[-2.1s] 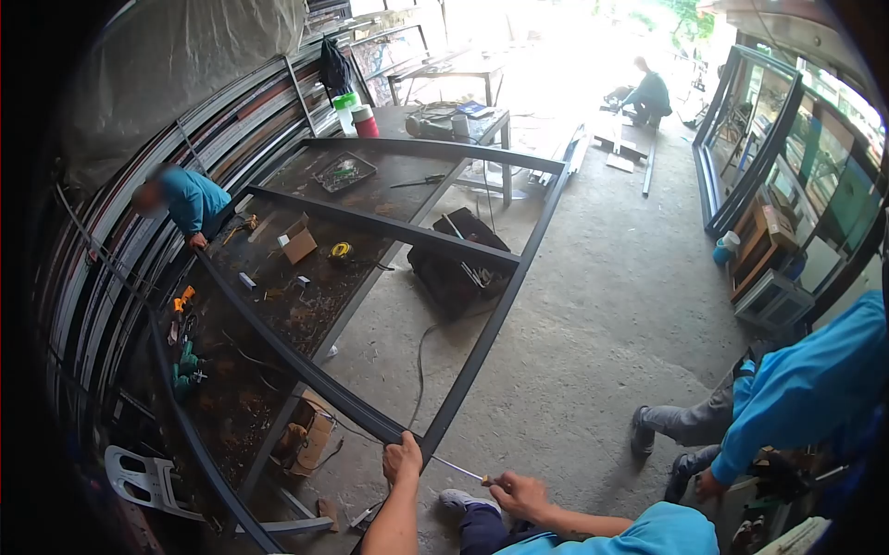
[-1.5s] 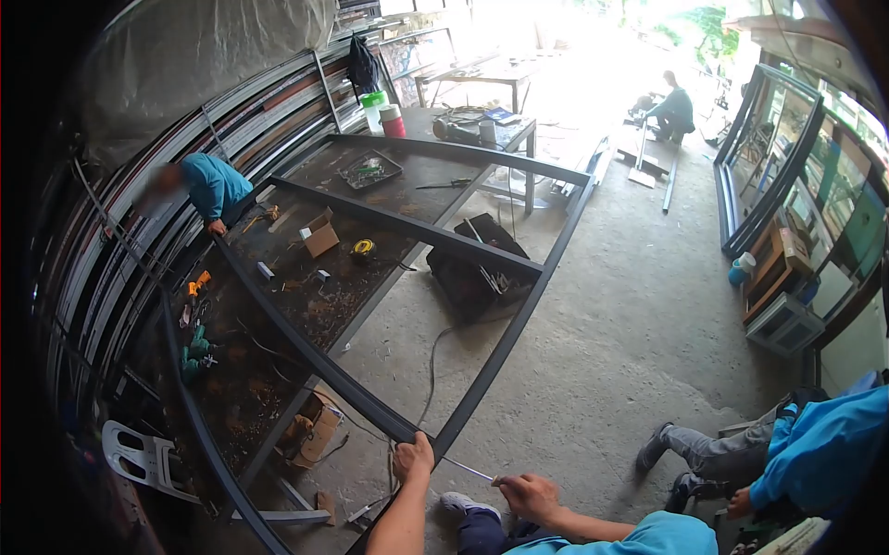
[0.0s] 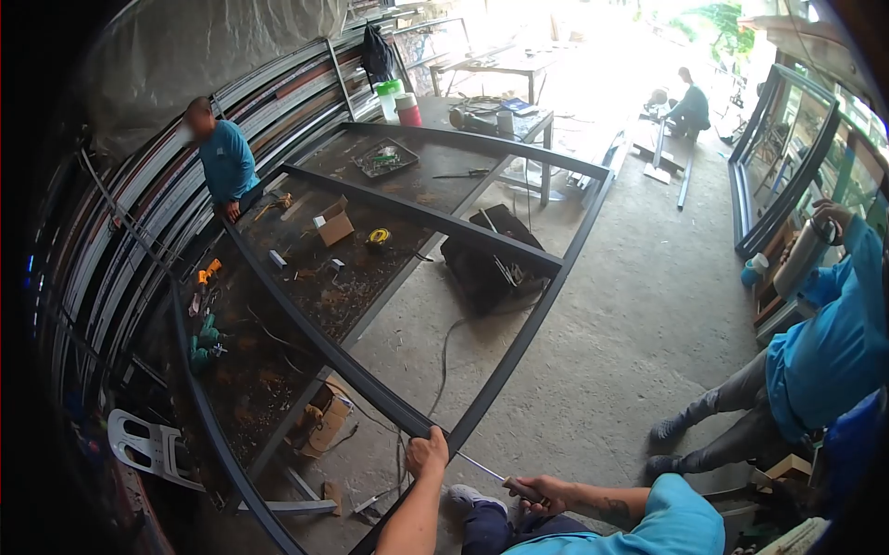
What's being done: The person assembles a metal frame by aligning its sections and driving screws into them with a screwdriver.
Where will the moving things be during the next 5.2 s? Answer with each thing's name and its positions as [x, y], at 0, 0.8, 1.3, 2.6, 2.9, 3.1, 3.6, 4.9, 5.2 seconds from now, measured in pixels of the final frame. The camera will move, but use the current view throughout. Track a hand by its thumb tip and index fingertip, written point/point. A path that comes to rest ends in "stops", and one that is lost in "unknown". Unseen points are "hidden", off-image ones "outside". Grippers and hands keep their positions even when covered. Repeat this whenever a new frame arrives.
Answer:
right hand: [518, 482]/[510, 495] [518, 482]/[513, 488] [521, 481]/[507, 490] [517, 477]/[510, 481] [515, 484]/[507, 481] [517, 487]/[517, 475] [519, 480]/[508, 488] [516, 493]/[513, 479] [519, 478]/[513, 477]

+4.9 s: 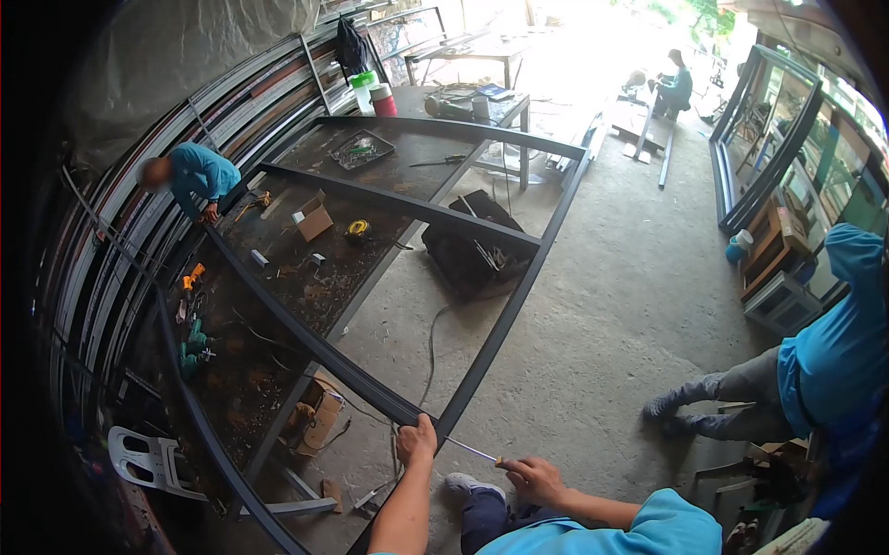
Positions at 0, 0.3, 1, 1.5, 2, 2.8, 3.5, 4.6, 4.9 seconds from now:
yellow and black screwdriver: [495, 461] [493, 459] [493, 460] [491, 461] [493, 458] [495, 453] [493, 458] [518, 469] [527, 477]
left hand: [420, 418]/[416, 437] [420, 417]/[416, 436] [420, 417]/[416, 436] [419, 415]/[416, 435] [419, 416]/[415, 435] [419, 416]/[416, 436] [420, 413]/[416, 434] [433, 385]/[421, 400] [465, 329]/[448, 341]
right hand: [509, 477]/[504, 463] [511, 462]/[505, 461] [509, 471]/[503, 462] [511, 461]/[500, 468] [508, 468]/[507, 460] [509, 464]/[507, 455] [509, 458]/[502, 458] [533, 473]/[523, 475] [633, 489]/[633, 494]

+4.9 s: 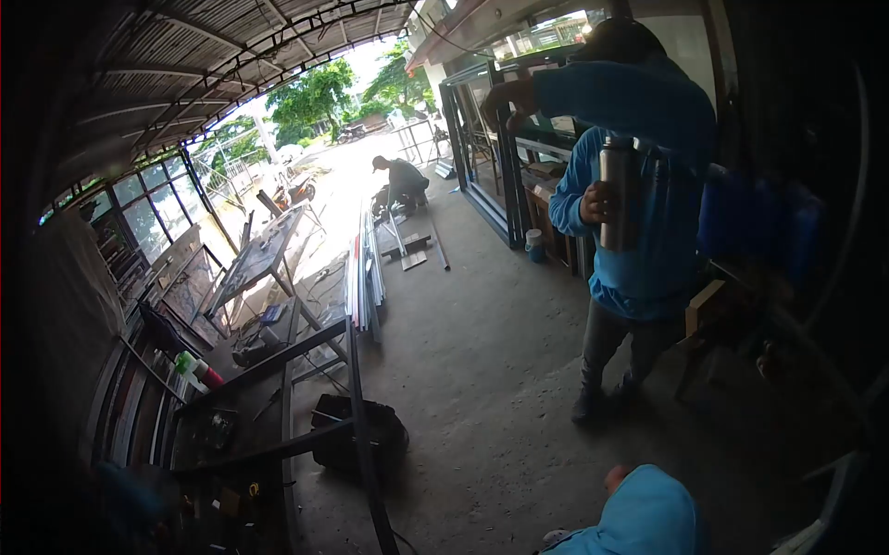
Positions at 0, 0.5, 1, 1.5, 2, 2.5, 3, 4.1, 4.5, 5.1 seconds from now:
left hand: [344, 510]/[348, 523] [358, 547]/outside outside outside outside outside outside outside outside outside
right hand: [599, 488]/[606, 488] [564, 528]/[573, 528] outside/[533, 554] outside outside/[513, 553] [557, 510]/[564, 507] outside outside outside outside

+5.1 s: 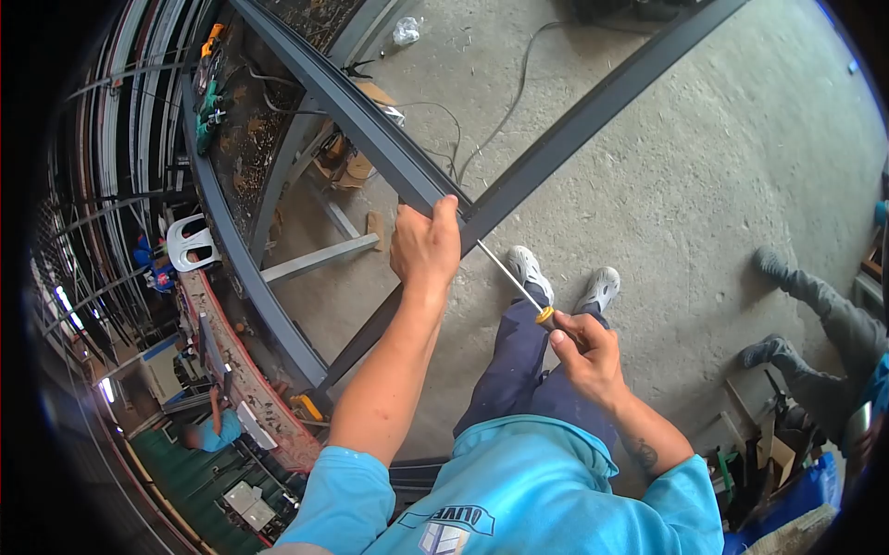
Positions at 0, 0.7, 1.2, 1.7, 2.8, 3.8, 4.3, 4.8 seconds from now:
yellow and black screwdriver: [538, 308] [528, 317] [523, 304] [515, 302] [518, 313] [484, 308] [492, 316] [501, 315]
left hand: [447, 197]/[434, 210] [440, 203]/[421, 213] [423, 195]/[404, 209] [413, 190]/[392, 206] [435, 239]/[434, 225] [436, 238]/[428, 233] [440, 235]/[429, 237] [370, 139]/[392, 145]
right hand: [553, 335]/[556, 319] [542, 348]/[546, 328] [544, 352]/[547, 323] [529, 364]/[538, 312] [535, 351]/[541, 317] [495, 340]/[503, 314] [507, 359]/[505, 317] [513, 353]/[507, 337]

